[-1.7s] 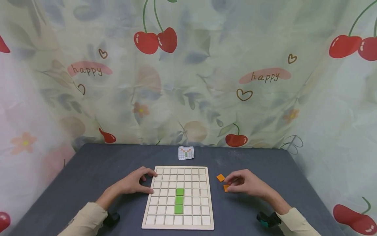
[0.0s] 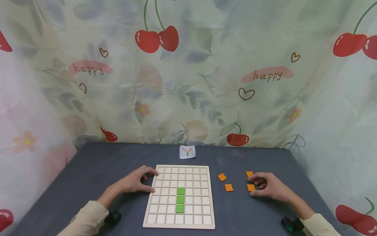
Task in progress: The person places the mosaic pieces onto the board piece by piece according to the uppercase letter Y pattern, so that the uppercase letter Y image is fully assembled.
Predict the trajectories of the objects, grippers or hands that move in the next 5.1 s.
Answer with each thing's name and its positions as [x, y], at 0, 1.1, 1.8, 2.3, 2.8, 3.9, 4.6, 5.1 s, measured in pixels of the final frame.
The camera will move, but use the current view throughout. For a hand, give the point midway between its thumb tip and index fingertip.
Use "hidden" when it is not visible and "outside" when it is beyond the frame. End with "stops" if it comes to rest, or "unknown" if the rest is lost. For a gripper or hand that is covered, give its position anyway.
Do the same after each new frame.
orange square mosaic tile: [251, 187] [251, 188] [251, 185] [248, 185] [236, 186] [209, 187] [195, 181] [185, 179]
right hand: [247, 183] [247, 185] [248, 183] [245, 183] [233, 185] [208, 186] [195, 180] [185, 178]

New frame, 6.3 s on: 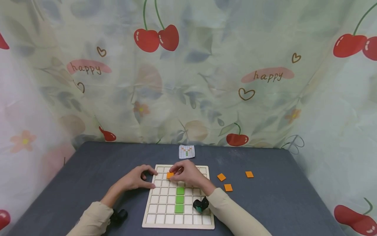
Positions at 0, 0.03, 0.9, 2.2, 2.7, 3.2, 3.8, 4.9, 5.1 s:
right hand: [171, 174] [171, 173] [168, 173] [167, 174] [167, 173] [175, 172] [196, 178] [229, 183] [227, 184]

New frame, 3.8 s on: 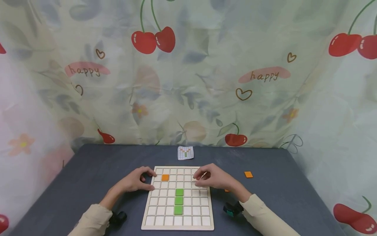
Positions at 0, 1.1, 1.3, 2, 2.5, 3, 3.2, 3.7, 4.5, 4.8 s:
orange square mosaic tile: [227, 190] [227, 190] [227, 190] [227, 190] [227, 189] [227, 187] [225, 186] [216, 183] [201, 183] [198, 182]
right hand: [195, 178] [227, 184] [226, 184] [223, 186] [223, 186] [223, 185] [221, 184] [213, 182] [199, 181] [196, 181]

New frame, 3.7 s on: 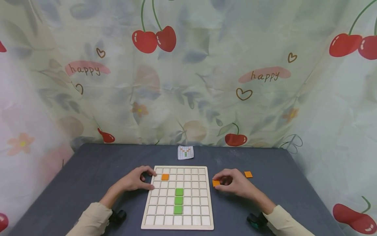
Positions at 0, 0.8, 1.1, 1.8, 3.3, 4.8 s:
orange square mosaic tile: [216, 183] [201, 183] [198, 182] [185, 182] [173, 184] [172, 184]
right hand: [213, 181] [199, 181] [196, 181] [184, 180] [171, 182] [173, 181]

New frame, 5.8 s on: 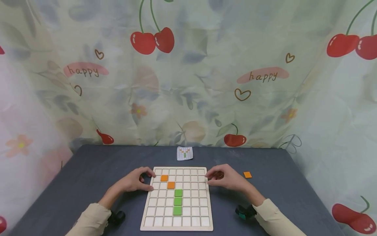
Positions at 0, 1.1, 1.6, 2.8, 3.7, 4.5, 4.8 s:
orange square mosaic tile: [220, 178] [220, 178] [220, 178] [218, 177] [210, 181] [199, 183] [195, 184]
right hand: [206, 177] [217, 176] [217, 177] [215, 176] [207, 179] [196, 181] [193, 182]

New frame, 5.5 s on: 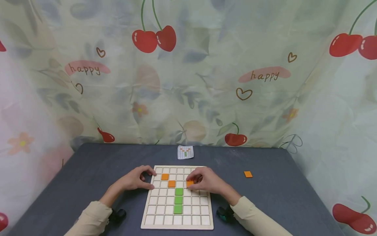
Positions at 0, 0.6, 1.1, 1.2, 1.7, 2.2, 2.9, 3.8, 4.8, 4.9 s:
right hand: [187, 182] [185, 182] [185, 181] [185, 181] [185, 182] [186, 180] [207, 177] [234, 171] [244, 172] [244, 172]

